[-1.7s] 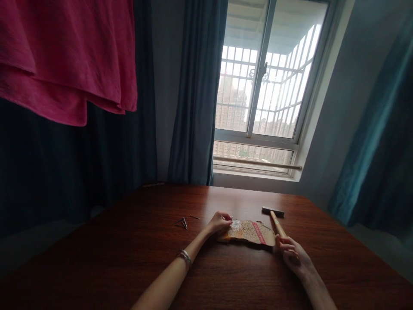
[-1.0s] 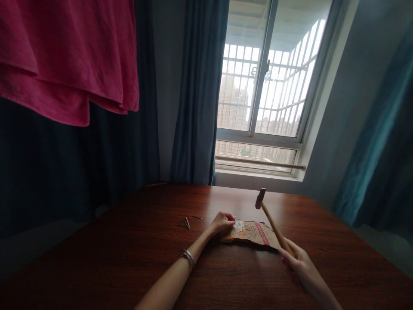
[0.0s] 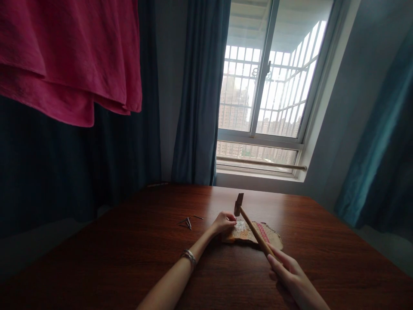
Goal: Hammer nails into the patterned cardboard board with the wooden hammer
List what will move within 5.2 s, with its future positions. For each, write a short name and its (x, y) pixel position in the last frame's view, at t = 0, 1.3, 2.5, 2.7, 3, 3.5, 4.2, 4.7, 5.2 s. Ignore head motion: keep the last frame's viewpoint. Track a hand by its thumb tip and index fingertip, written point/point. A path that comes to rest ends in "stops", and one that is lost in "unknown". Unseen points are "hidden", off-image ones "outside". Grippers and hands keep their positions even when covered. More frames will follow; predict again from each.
wooden-handled hammer: (253, 229) (254, 229) (251, 231) (251, 231) (251, 232) (252, 230) (251, 232) (251, 231) (264, 229)
right hand: (268, 254)/(264, 243) (266, 255)/(261, 244) (265, 258)/(259, 246) (264, 255)/(259, 244) (264, 254)/(259, 243) (264, 255)/(261, 243) (262, 256)/(257, 246) (263, 255)/(257, 244) (278, 256)/(272, 253)

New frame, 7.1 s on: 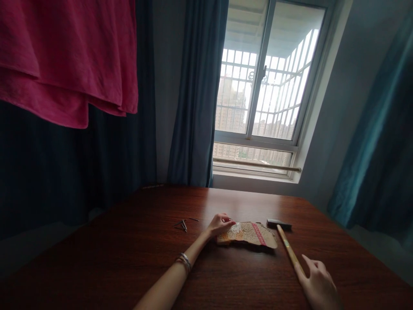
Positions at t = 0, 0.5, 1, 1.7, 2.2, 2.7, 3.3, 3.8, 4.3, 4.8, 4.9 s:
small metal nail: (194, 220) (194, 220) (194, 220) (195, 219) (216, 204) (243, 218) (241, 221) (237, 221) stops
left hand: (234, 221)/(232, 225) (218, 199)/(223, 207) (199, 215)/(193, 216) (198, 220)/(196, 218) (216, 205)/(215, 207) (243, 221)/(241, 222) (228, 212)/(233, 205) (227, 222)/(233, 211) (228, 224)/(233, 213) (231, 224)/(233, 217) (234, 224)/(234, 219)
right hand: (294, 265)/(297, 257) (246, 227)/(242, 221) (243, 231)/(239, 227) (243, 231)/(240, 228) (244, 225)/(240, 223) (245, 221)/(242, 218) (243, 220)/(241, 218) (239, 220)/(235, 220) (237, 221)/(234, 221) stops

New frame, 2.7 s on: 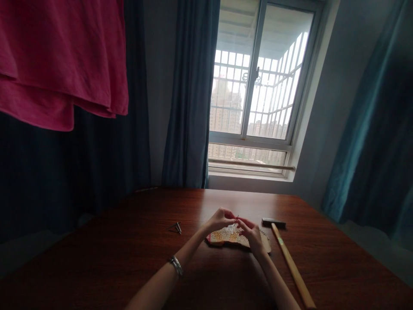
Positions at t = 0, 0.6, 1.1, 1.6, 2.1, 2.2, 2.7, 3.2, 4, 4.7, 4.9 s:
wooden-handled hammer: (285, 251) (285, 251) (285, 251) (285, 251) (285, 251) (285, 251) (285, 251) (285, 251) (286, 244) (249, 231) (247, 231)
small metal nail: (237, 219) (235, 221) (231, 222) (230, 223) stops
left hand: (237, 221)/(236, 222) (222, 213)/(227, 206) (222, 224)/(228, 212) (223, 225)/(228, 213) (226, 225)/(228, 218) (228, 225)/(229, 220) (231, 224)/(230, 224) stops
right hand: (239, 221)/(236, 218) (237, 220)/(235, 219) (234, 221)/(230, 220) (232, 222)/(229, 222) (231, 224)/(228, 223) (231, 225)/(228, 225) (231, 226)/(228, 227) (288, 256)/(291, 259) (289, 259)/(287, 254) (260, 253)/(258, 240) (259, 251)/(255, 239)

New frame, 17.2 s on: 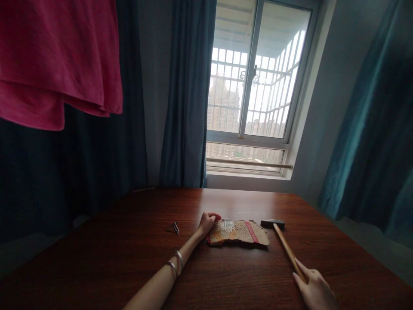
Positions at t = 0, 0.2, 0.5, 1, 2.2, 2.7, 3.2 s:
left hand: (214, 218)/(221, 219) (215, 219)/(221, 219) (215, 219)/(221, 219) (215, 219)/(221, 219) (170, 223)/(169, 221) (174, 228)/(173, 223) unknown
right hand: (298, 272)/(296, 261) (298, 274)/(295, 262) (299, 277)/(295, 266) (247, 228)/(241, 226) (237, 228)/(235, 226) (237, 228)/(235, 225) (238, 226)/(236, 218)

